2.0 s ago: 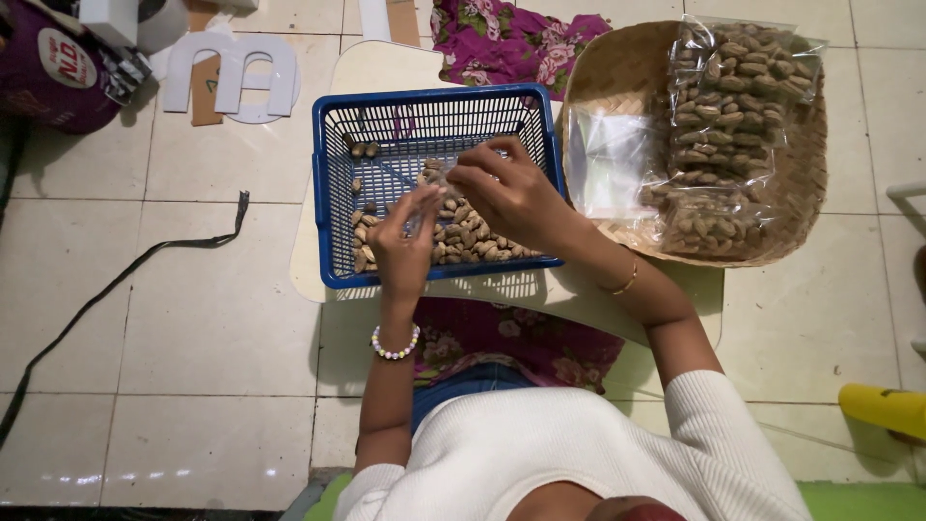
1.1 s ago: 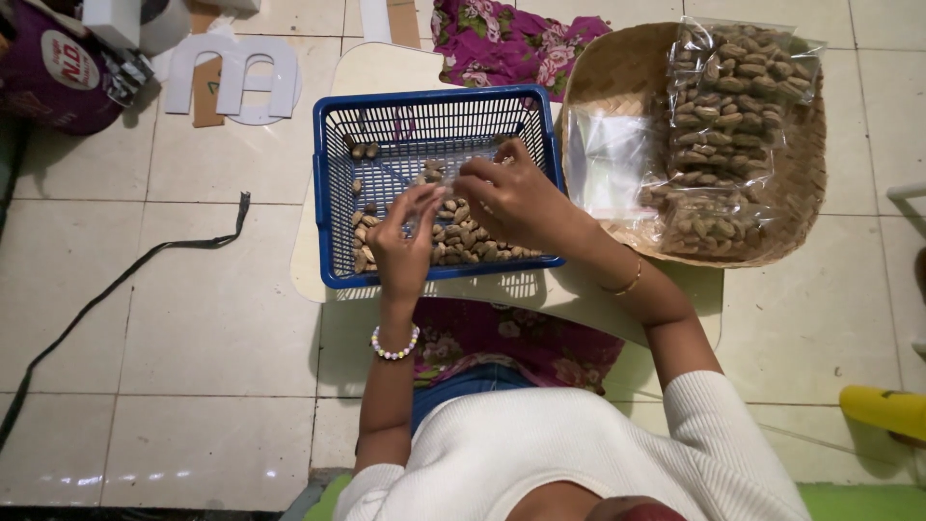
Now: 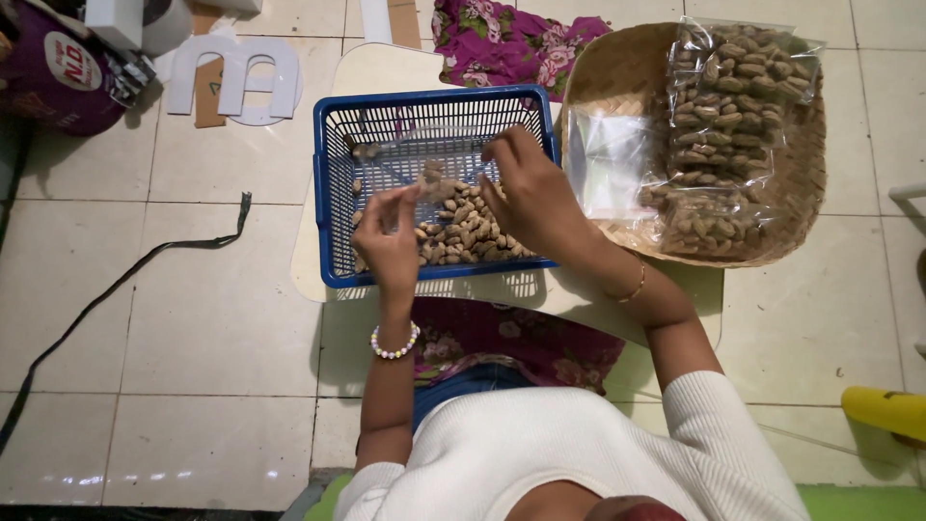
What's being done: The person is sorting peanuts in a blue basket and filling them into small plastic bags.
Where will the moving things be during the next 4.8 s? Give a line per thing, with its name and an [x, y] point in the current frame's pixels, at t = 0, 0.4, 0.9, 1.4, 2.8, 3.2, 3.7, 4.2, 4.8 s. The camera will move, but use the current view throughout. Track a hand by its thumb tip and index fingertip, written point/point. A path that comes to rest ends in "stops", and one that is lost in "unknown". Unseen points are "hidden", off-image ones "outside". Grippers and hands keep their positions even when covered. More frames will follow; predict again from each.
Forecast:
right hand: [481, 174]/[484, 158] [452, 256]/[451, 214] [463, 253]/[452, 232] [470, 244]/[467, 219] [467, 241]/[475, 222] [466, 229]/[467, 214] [472, 225]/[466, 201] [485, 193]/[469, 182] [474, 157]/[469, 146]

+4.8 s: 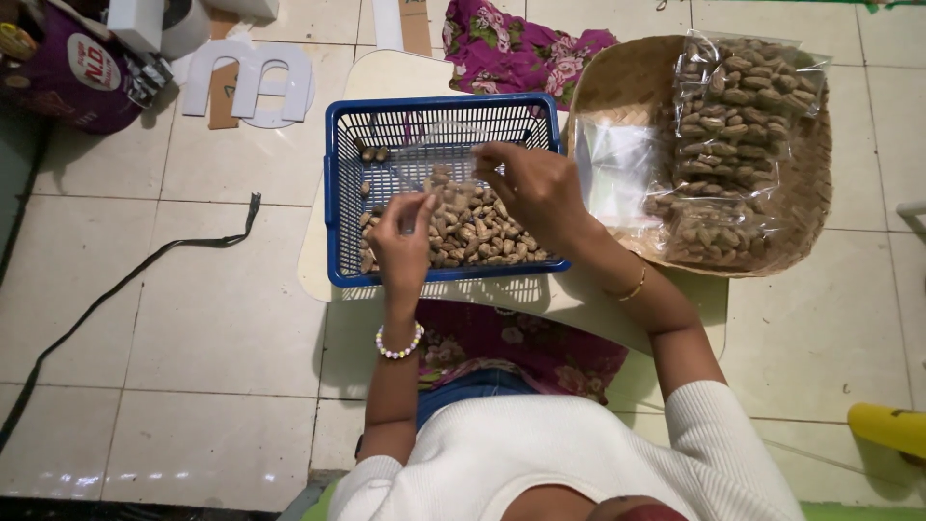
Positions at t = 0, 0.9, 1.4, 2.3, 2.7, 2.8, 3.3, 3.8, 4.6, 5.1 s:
left hand: [431, 196]/[427, 198] [441, 200]/[437, 202] [447, 206]/[440, 205] [440, 203]/[439, 202] [440, 202]/[438, 201] [438, 199]/[436, 199] [411, 190]/[414, 192] [416, 193]/[410, 193] [438, 199]/[431, 201] [434, 198]/[428, 200]
right hand: [481, 162]/[476, 150] [490, 151]/[470, 148] [493, 153]/[474, 153] [510, 166]/[493, 170] [501, 171]/[493, 172] [493, 167]/[487, 165] [486, 244]/[472, 217] [475, 261]/[480, 246] [496, 146]/[489, 139] [496, 172]/[496, 160]

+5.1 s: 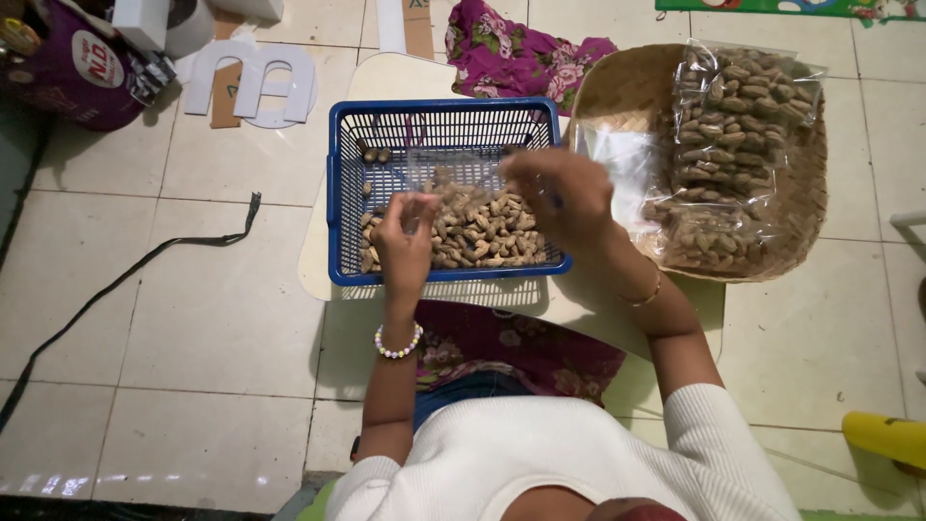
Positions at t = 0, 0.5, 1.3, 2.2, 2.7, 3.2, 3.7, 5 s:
small clear plastic bag: [451, 175] [451, 176] [452, 177] [443, 174] [431, 171] [430, 172] [429, 172] [446, 176]
left hand: [436, 199]/[430, 200] [443, 199]/[439, 201] [441, 200]/[441, 203] [433, 196]/[433, 197] [419, 193]/[414, 195] [416, 193]/[413, 196] [417, 193]/[415, 197] [435, 197]/[430, 201]
right hand: [500, 174]/[500, 162] [485, 167]/[479, 166] [483, 174]/[475, 172] [489, 180]/[475, 175] [487, 246]/[491, 219] [467, 262]/[465, 251] [480, 256]/[479, 244] [482, 165]/[479, 161]

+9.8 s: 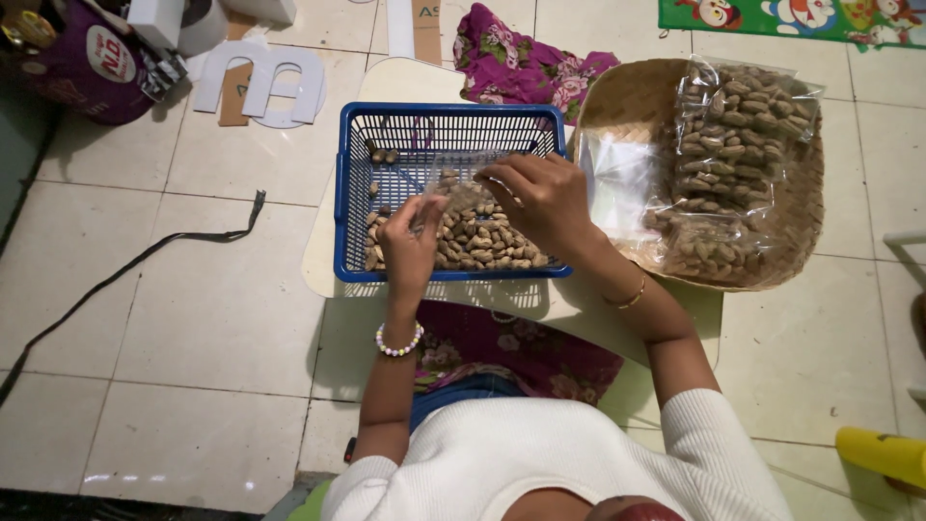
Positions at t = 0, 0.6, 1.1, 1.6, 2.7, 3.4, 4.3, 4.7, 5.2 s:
small clear plastic bag: [454, 179] [454, 179] [453, 177] [452, 178] [453, 178] [451, 177] [430, 181] [430, 164] [426, 176]
left hand: [446, 198]/[443, 201] [443, 198]/[443, 200] [442, 198]/[442, 200] [442, 197]/[442, 201] [442, 197]/[442, 199] [434, 193]/[440, 196] [405, 192]/[408, 177] [410, 195]/[411, 181] [415, 194]/[416, 183]
right hand: [486, 176]/[486, 176] [487, 175]/[486, 172] [488, 174]/[485, 171] [488, 174]/[484, 172] [485, 174]/[485, 175] [520, 149]/[511, 131] [472, 180]/[466, 162] [484, 165]/[476, 132] [477, 181]/[469, 164]

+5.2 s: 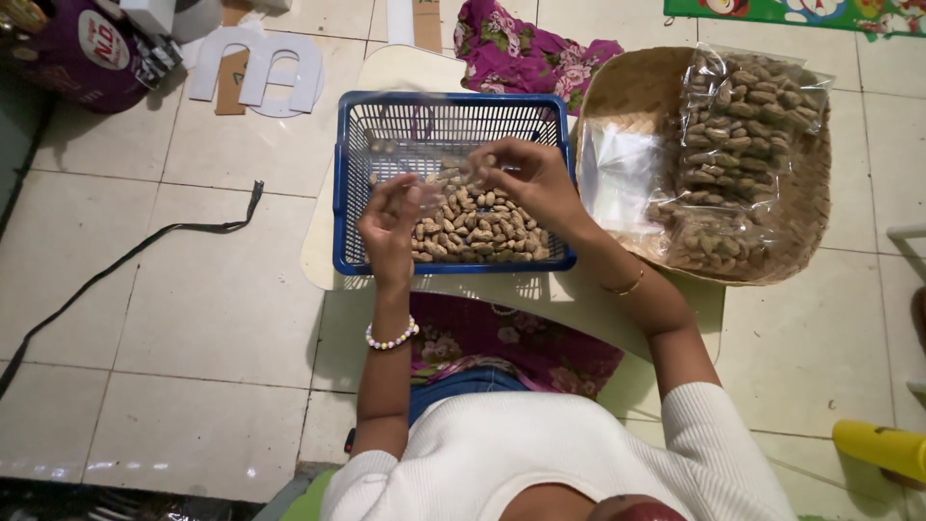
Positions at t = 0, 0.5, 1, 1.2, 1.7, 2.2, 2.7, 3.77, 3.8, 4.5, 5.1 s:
right hand: [479, 173]/[471, 155] [504, 215]/[500, 192] [482, 241]/[473, 208] [487, 242]/[476, 213] [493, 233]/[485, 219] [488, 226]/[481, 217] [486, 229]/[480, 219] [480, 236]/[477, 216] [480, 237]/[477, 216] [474, 225]/[470, 211] [470, 222]/[466, 208]

